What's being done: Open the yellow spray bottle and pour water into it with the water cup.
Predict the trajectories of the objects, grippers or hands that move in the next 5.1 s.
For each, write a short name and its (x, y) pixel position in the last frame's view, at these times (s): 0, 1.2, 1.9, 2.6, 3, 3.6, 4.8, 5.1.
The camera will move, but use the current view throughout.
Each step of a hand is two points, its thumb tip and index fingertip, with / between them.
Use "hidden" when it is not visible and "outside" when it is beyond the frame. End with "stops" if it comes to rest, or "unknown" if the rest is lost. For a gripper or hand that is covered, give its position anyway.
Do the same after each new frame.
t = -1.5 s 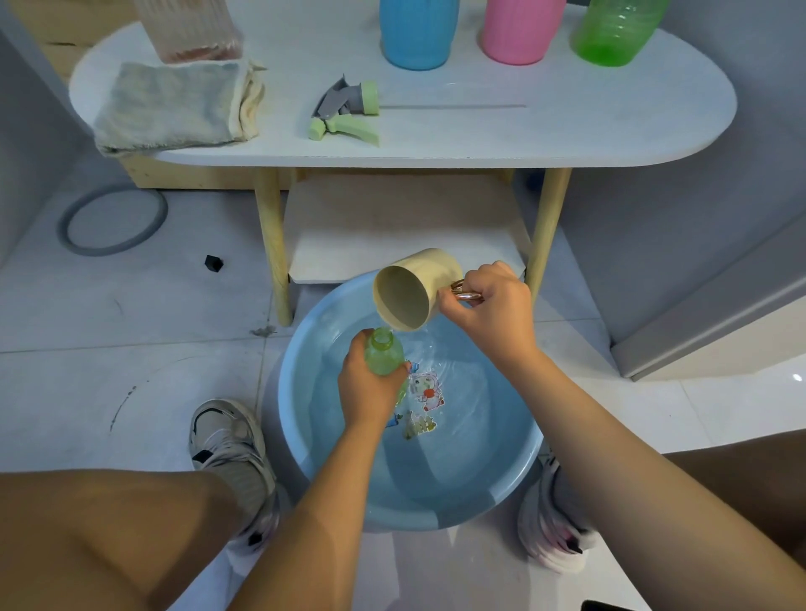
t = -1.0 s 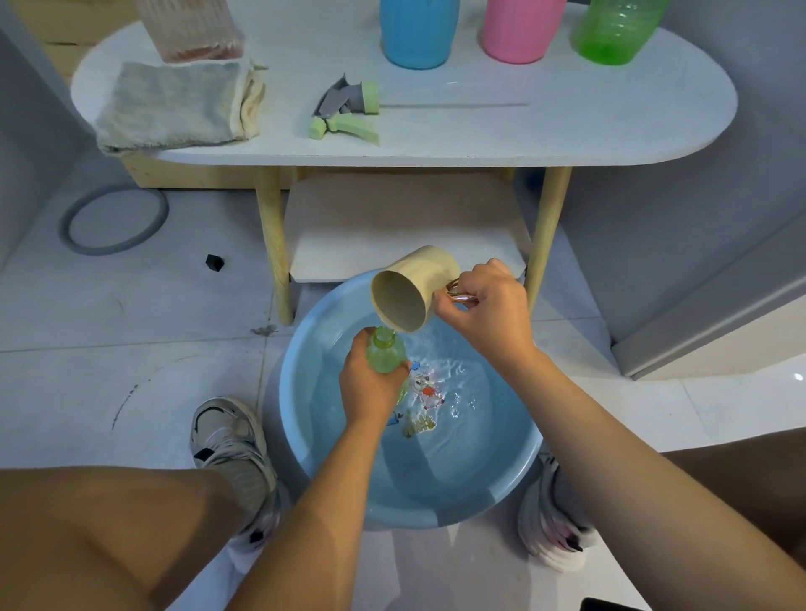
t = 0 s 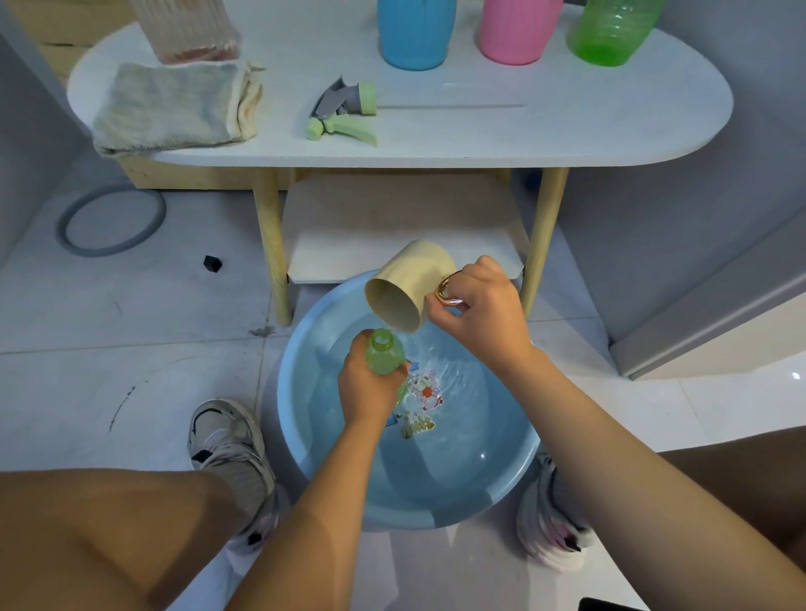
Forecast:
beige cup with copper ring handle: (411, 286) (405, 287) (465, 375) (432, 346) (418, 311) (414, 299) (411, 289) (413, 289)
left hand: (406, 361)/(376, 332) (406, 359)/(377, 332) (395, 361)/(356, 333) (393, 358)/(352, 330) (407, 362)/(378, 335) (408, 361)/(380, 334) stops
right hand: (435, 290)/(455, 309) (429, 295)/(452, 315) (471, 367)/(465, 367) (460, 343)/(486, 352) (449, 304)/(476, 323) (442, 301)/(465, 319) (436, 290)/(459, 313) (436, 292)/(457, 314)

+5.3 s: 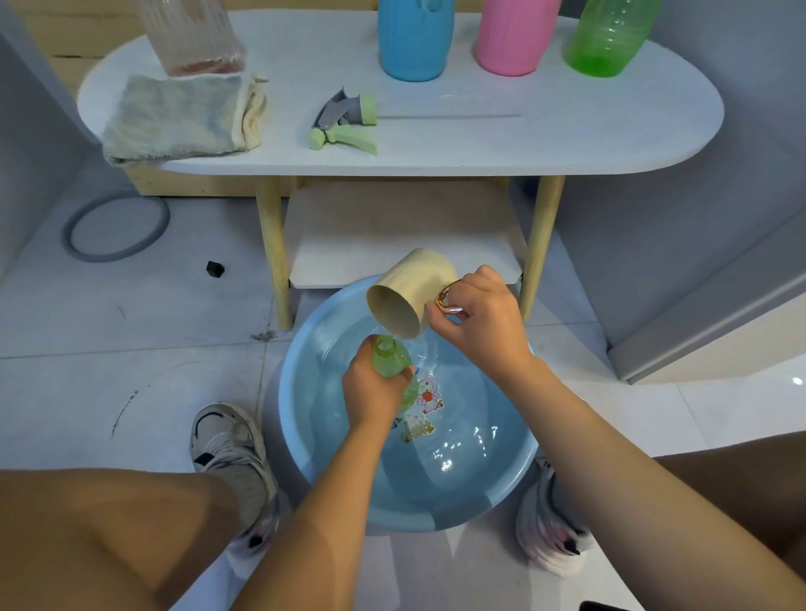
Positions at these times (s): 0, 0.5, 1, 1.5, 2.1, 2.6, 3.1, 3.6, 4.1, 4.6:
beige cup with copper ring handle: (412, 292) (407, 293) (404, 292) (423, 294) (456, 381) (444, 385) (436, 326) (411, 301) (407, 294) (402, 290)
left hand: (412, 363)/(387, 342) (411, 365)/(384, 339) (409, 364)/(389, 344) (411, 361)/(385, 335) (405, 363)/(373, 334) (402, 364)/(371, 335) (402, 363)/(371, 332) (406, 359)/(382, 333) (406, 359)/(387, 338) (406, 357)/(386, 338)
right hand: (435, 300)/(455, 317) (429, 301)/(452, 319) (424, 303)/(450, 322) (443, 297)/(465, 320) (460, 370)/(468, 384) (462, 375)/(480, 383) (470, 330)/(493, 343) (440, 309)/(462, 327) (431, 305)/(454, 324) (427, 300)/(450, 321)

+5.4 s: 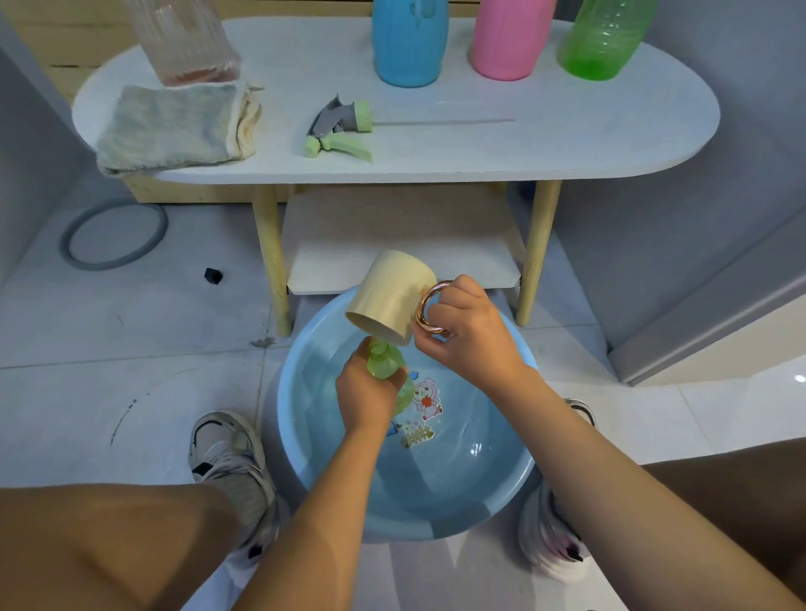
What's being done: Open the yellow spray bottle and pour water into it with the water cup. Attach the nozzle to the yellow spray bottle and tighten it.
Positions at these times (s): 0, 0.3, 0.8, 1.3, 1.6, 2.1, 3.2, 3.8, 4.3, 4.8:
yellow-green translucent spray bottle: (389, 374) (388, 373) (384, 357) (375, 250) (361, 126) (410, 118) (464, 122) (473, 152) (524, 156) (532, 170)
beige cup with copper ring handle: (392, 297) (408, 288) (451, 334) (470, 202) (508, 79) (586, 56) stops
gray and light green spray nozzle: (339, 127) (339, 127) (339, 127) (339, 127) hidden hidden hidden (351, 130) (272, 96) (234, 81)
left hand: (402, 362)/(384, 349) (402, 361)/(377, 341) (399, 341)/(375, 316) (409, 231)/(375, 193) (396, 88)/(359, 56) (439, 89)/(418, 28) (507, 15)/(478, 10) (369, 113)/(349, 105) (301, 105)/(298, 68) (255, 92)/(263, 37)
right hand: (418, 309)/(442, 329) (431, 301)/(453, 325) (491, 317)/(520, 328) (537, 173)/(558, 196) (589, 36)/(614, 74) (613, 64)/(592, 79) (417, 153)/(449, 86) (429, 156)/(473, 104) (482, 163)/(529, 102) (496, 192)/(533, 114)

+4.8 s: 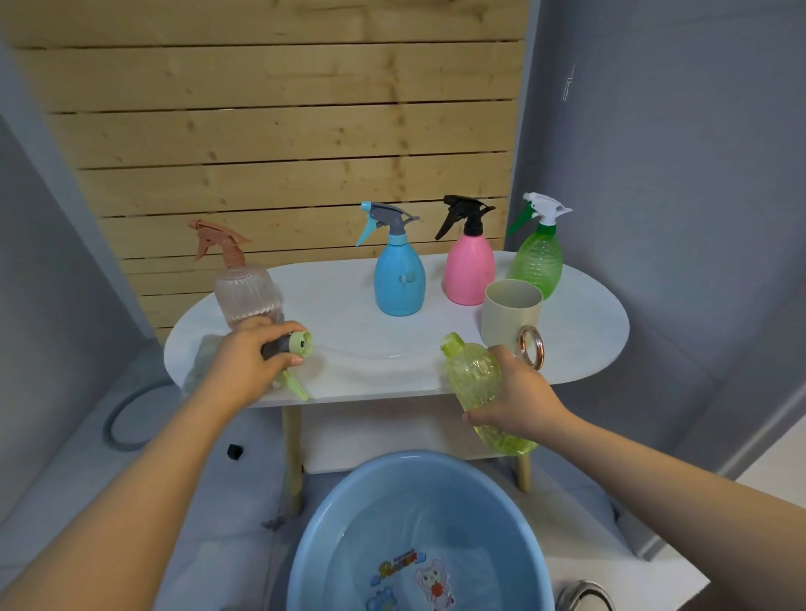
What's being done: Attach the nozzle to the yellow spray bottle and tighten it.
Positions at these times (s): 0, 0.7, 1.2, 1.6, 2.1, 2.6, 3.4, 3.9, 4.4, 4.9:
yellow-green translucent spray bottle: (486, 396) (476, 403) (443, 412) (432, 401) (419, 389) (415, 380) (412, 378) (397, 332) stops
gray and light green spray nozzle: (283, 349) (281, 342) (369, 330) (394, 318) (408, 281) (416, 271) (410, 265) (407, 244) (397, 238) (397, 239)
left hand: (297, 358)/(304, 324) (286, 346)/(302, 315) (358, 352)/(383, 327) (397, 334)/(423, 308) (417, 295)/(420, 283) (378, 277)/(404, 246) (396, 280)/(392, 241) (392, 260)/(396, 220) (392, 255)/(386, 242) (392, 263)/(378, 245)
right hand: (462, 414)/(482, 355) (463, 427)/(471, 366) (429, 438)/(437, 374) (406, 419)/(428, 362) (388, 399)/(415, 348) (385, 383)/(409, 333) (380, 371)/(401, 331) (367, 328)/(393, 294) (398, 284)/(399, 259) (401, 237)/(418, 211)

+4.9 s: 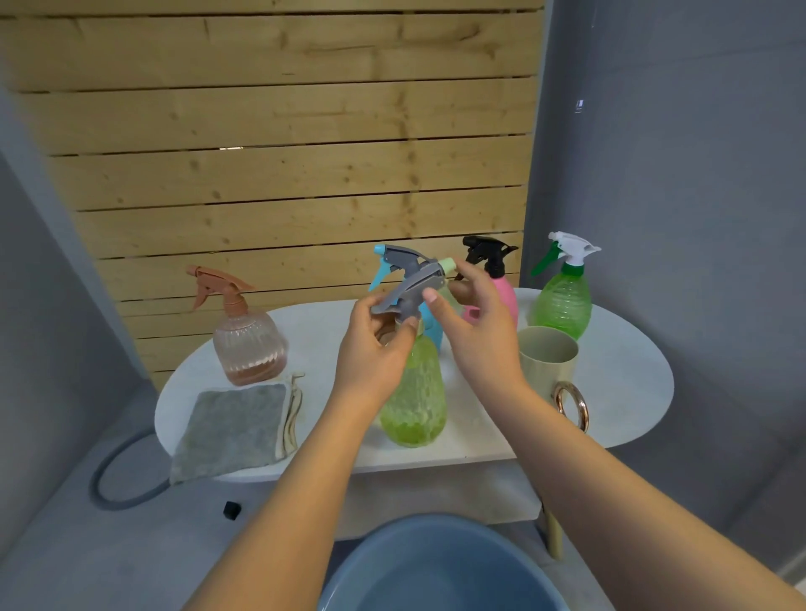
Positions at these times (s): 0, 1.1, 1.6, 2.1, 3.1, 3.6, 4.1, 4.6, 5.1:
gray and light green spray nozzle: (416, 289) (420, 296) (419, 300) (416, 304) (412, 309) (413, 309) (413, 311) (408, 311) (406, 313)
left hand: (412, 317)/(396, 296) (423, 319)/(401, 311) (418, 325)/(409, 319) (421, 326)/(409, 318) (394, 333)/(395, 319) (397, 336)/(405, 312) (402, 342)/(394, 319) (426, 369)/(405, 327) (425, 374)/(412, 330)
right hand: (424, 290)/(442, 260) (439, 299)/(431, 317) (441, 311)/(436, 297) (439, 341)/(420, 336) (396, 330)/(409, 309) (397, 326)/(404, 308) (406, 328)/(397, 315) (398, 332)/(393, 320) (397, 327)/(391, 319)

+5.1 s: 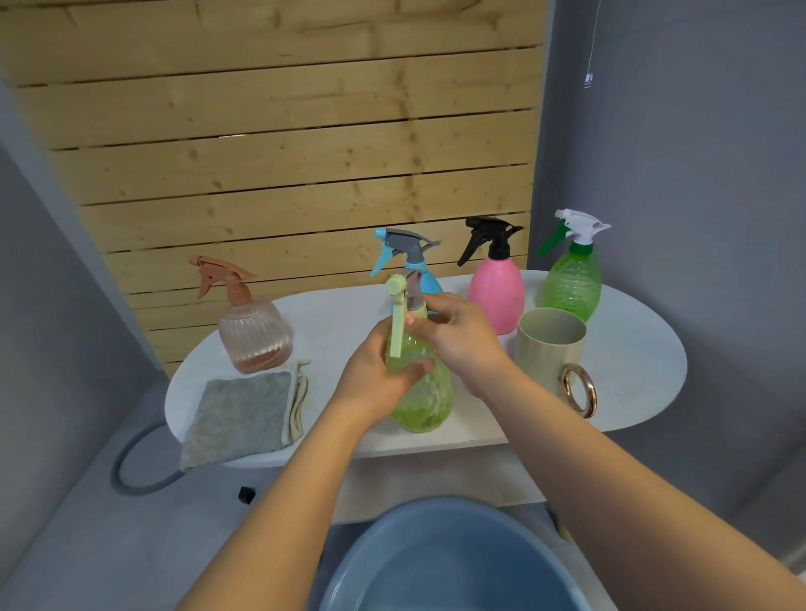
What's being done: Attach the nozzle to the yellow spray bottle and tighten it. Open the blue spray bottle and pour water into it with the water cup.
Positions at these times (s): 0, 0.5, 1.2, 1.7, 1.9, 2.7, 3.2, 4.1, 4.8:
yellow-green translucent spray bottle: (419, 379) (417, 374) (331, 311) stops
gray and light green spray nozzle: (405, 296) (401, 293) (305, 235) (302, 243) stops
blue spray bottle: (419, 296) (419, 296) (419, 296) (419, 296) (419, 296) (413, 319) (467, 438) (484, 419) (514, 402)
gray and blue spray nozzle: (404, 246) (404, 246) (404, 246) (404, 246) (404, 246) (400, 233) (384, 351) (389, 380) (320, 400)
left hand: (429, 358)/(414, 315) (440, 375)/(388, 333) (332, 308)/(331, 275) (336, 312)/(312, 294) (358, 320)/(341, 306) (405, 299)/(394, 283) (373, 357)/(381, 355) (380, 375)/(390, 328) (311, 358)/(326, 386)
right hand: (398, 312)/(392, 303) (417, 322)/(414, 314) (331, 300)/(349, 275) (338, 309)/(356, 293) (402, 314)/(408, 301) (405, 318)/(433, 276) (433, 455)/(445, 369) (472, 452)/(448, 355) (504, 440)/(487, 342)

